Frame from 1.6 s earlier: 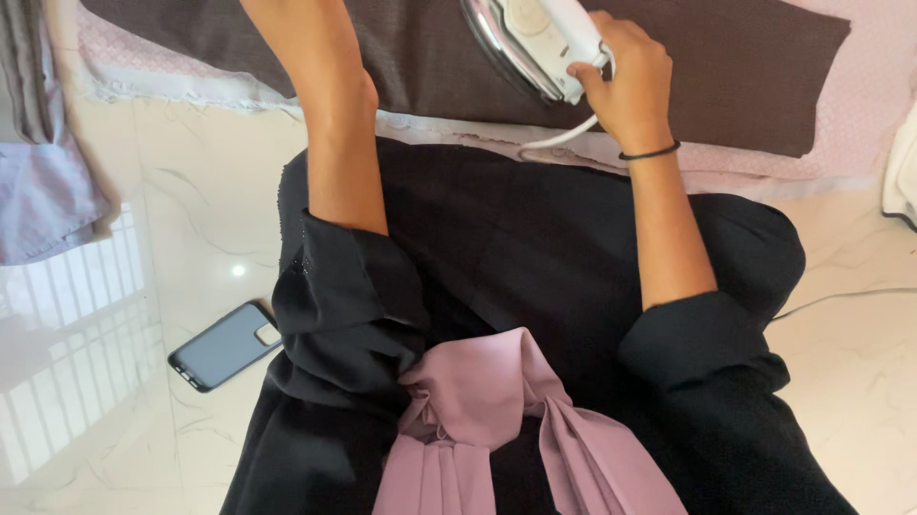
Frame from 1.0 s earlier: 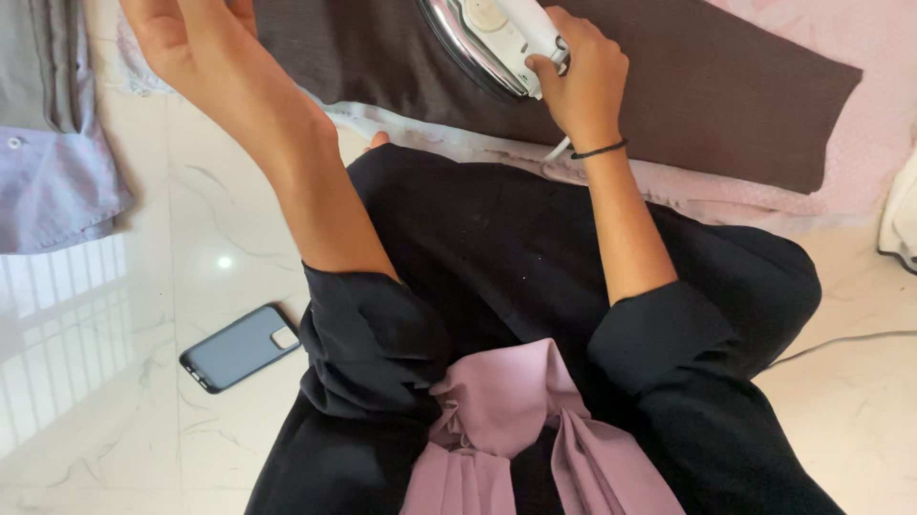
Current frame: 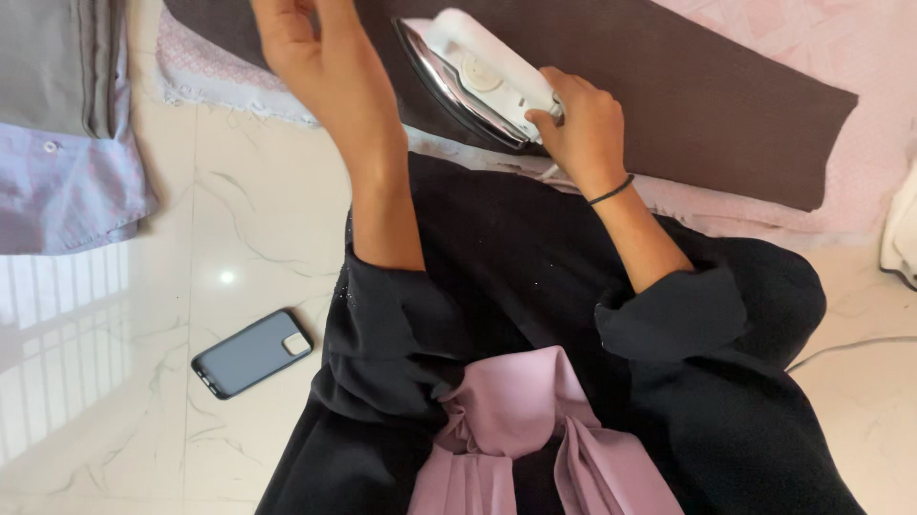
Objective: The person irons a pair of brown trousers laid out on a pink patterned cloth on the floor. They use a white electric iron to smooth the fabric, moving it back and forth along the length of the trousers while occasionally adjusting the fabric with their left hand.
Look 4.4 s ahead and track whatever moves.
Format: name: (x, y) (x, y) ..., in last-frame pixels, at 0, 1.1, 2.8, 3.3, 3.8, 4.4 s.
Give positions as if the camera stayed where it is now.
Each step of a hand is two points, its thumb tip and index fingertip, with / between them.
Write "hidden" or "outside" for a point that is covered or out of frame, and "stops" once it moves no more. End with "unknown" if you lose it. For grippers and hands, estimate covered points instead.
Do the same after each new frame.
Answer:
white electric iron: (480, 82) outside outside outside outside (797, 139)
left hand: outside (606, 134)/(595, 94) outside outside outside (666, 122)/(661, 94)
right hand: (529, 109)/(545, 67) (771, 137)/(839, 131) (621, 81)/(629, 61) outside unknown

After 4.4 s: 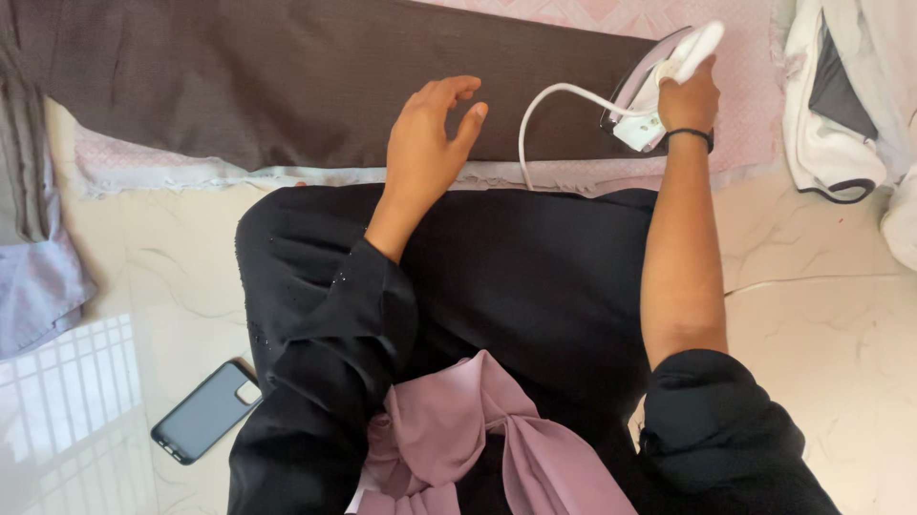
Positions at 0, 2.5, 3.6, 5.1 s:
white electric iron: (662, 89) (578, 112) (578, 112) (350, 69)
left hand: (481, 109)/(472, 84) (95, 50)/(123, 60) (519, 214)/(521, 207) (27, 119)/(31, 84)
right hand: (666, 83)/(718, 53) (592, 106)/(587, 82) (649, 384)/(660, 383) (347, 68)/(368, 44)

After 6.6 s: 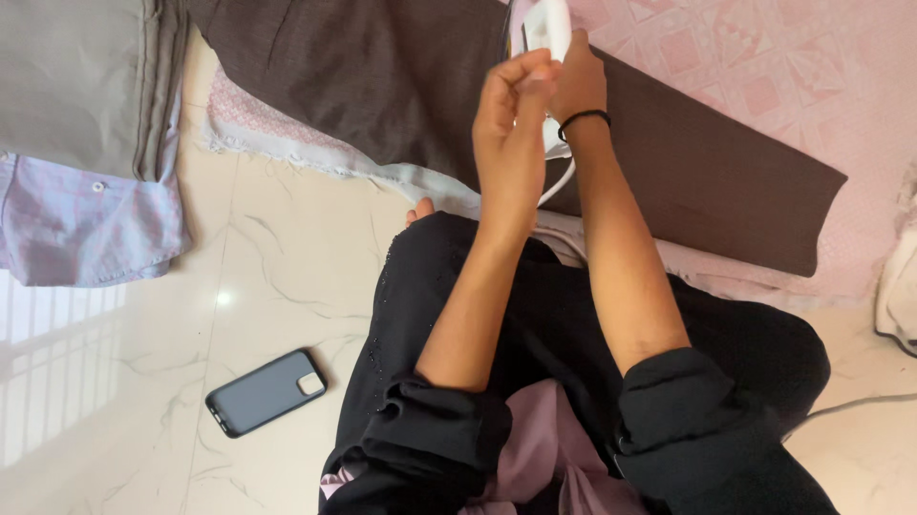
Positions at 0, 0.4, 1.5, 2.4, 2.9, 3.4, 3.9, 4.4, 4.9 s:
white electric iron: (542, 50) (587, 165) (705, 161) (787, 208) (764, 205) (700, 186) (632, 179) (608, 163) (549, 123)
left hand: (533, 79)/(541, 64) (504, 69)/(509, 46) (522, 79)/(529, 62) (533, 85)/(534, 69) (527, 79)/(529, 61) (491, 75)/(499, 67) (424, 70)/(436, 51) (303, 95)/(322, 76) (264, 107)/(288, 82)
right hand: (537, 70)/(563, 56) (594, 163)/(619, 159) (725, 155)/(746, 155) (833, 194)/(841, 196) (783, 198)/(805, 197) (715, 178)/(738, 170) (646, 173)/(670, 165) (610, 161)/(634, 149) (543, 108)/(565, 98)

